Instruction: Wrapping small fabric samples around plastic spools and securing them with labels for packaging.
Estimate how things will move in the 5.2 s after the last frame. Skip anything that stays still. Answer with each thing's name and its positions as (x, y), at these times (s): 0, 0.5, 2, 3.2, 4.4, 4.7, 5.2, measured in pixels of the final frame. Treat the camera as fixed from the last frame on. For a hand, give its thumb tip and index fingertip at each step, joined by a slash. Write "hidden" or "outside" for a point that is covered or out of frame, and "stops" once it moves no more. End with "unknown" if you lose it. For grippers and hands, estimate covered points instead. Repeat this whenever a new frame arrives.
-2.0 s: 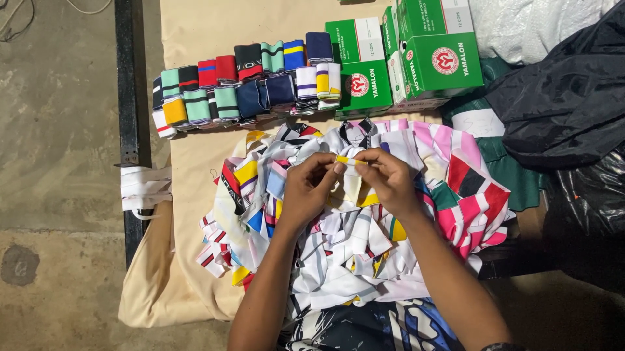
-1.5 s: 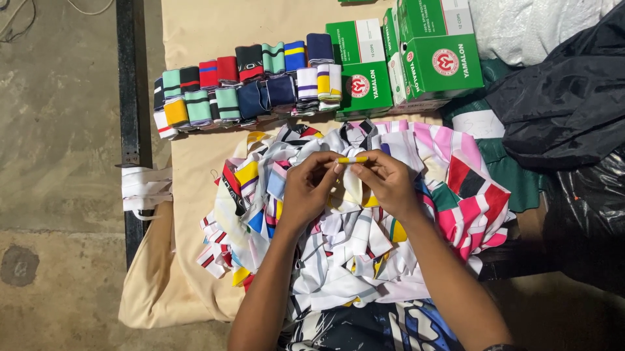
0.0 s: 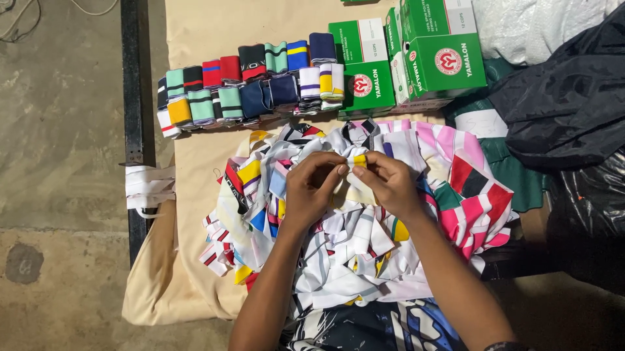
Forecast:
yellow and white striped fabric strip: (355, 163) (399, 148) (357, 150) (353, 159) stops
left hand: (344, 167)/(343, 157) (376, 200)/(369, 197) (347, 159)/(349, 151) (348, 165)/(345, 152) (344, 169)/(342, 153) (346, 164)/(346, 154) (342, 160)/(346, 157)
right hand: (355, 168)/(351, 165) (404, 157)/(402, 149) (360, 155)/(359, 152) (361, 158)/(359, 150) (363, 161)/(360, 154) (363, 160)/(363, 142) (360, 163)/(353, 155)

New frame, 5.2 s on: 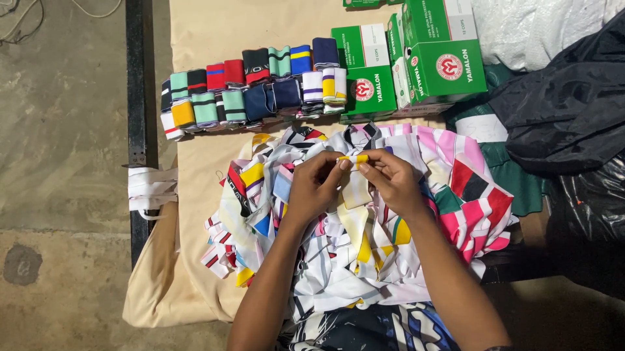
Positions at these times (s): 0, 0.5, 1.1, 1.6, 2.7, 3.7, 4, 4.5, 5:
left hand: (345, 162)/(349, 159) (351, 165)/(350, 156) (337, 162)/(346, 156) (346, 166)/(343, 152) (341, 165)/(347, 157) (345, 164)/(349, 152) (333, 154)/(344, 145) (347, 166)/(346, 151) (345, 161)/(347, 157)

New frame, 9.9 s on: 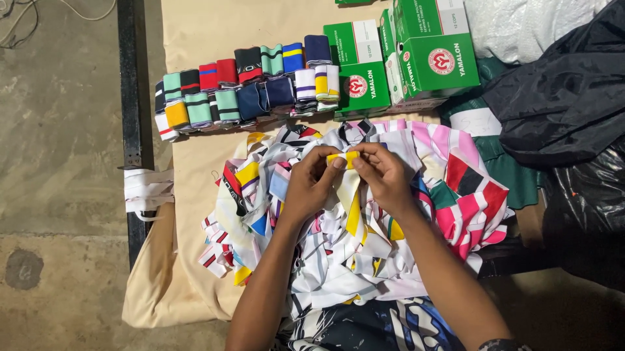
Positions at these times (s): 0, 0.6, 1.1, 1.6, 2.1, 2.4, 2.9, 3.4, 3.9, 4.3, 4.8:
yellow and white striped fabric strip: (344, 160) (338, 159) (347, 153) (352, 157) (374, 133) (385, 133) (362, 154) (351, 152) (351, 154) (348, 153) (345, 151)
left hand: (340, 160)/(342, 154) (338, 160)/(339, 152) (338, 162)/(342, 153) (345, 171)/(339, 144) (369, 206)/(362, 190) (371, 205)/(358, 193) (359, 184)/(352, 151) (347, 160)/(346, 149) (344, 163)/(340, 148) (330, 154)/(332, 138) (337, 155)/(340, 148)
right hand: (358, 160)/(353, 149) (348, 164)/(342, 144) (358, 160)/(357, 150) (363, 162)/(361, 149) (394, 149)/(391, 124) (411, 146)/(409, 125) (373, 153)/(380, 148) (358, 155)/(358, 147) (359, 157)/(358, 147) (363, 159)/(360, 145) (360, 157)/(357, 139)

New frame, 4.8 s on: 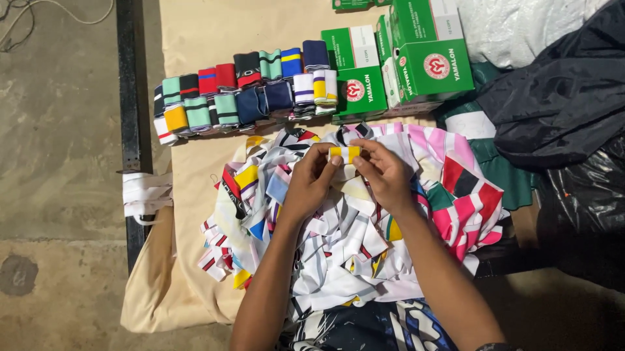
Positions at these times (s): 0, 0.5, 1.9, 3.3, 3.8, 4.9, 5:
left hand: (337, 158)/(339, 151) (338, 159)/(339, 148) (336, 159)/(344, 145) (347, 162)/(344, 133) (339, 158)/(339, 151) stops
right hand: (359, 160)/(356, 142) (344, 167)/(349, 132) (362, 157)/(356, 147) stops

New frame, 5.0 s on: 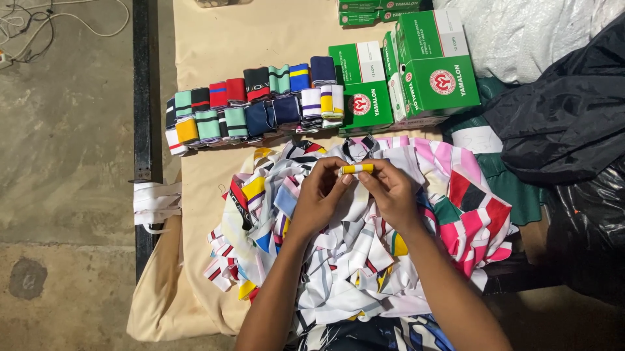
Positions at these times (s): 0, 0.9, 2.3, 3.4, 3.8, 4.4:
left hand: (347, 177)/(346, 164) (347, 176)/(346, 158) (334, 172)/(340, 155) (348, 175)/(348, 163) (339, 170)/(345, 163) (356, 178)/(352, 170)
right hand: (366, 175)/(360, 165) (359, 178)/(356, 164) (368, 181)/(358, 172) (366, 173)/(368, 159) (362, 177)/(359, 165) (365, 176)/(370, 151)

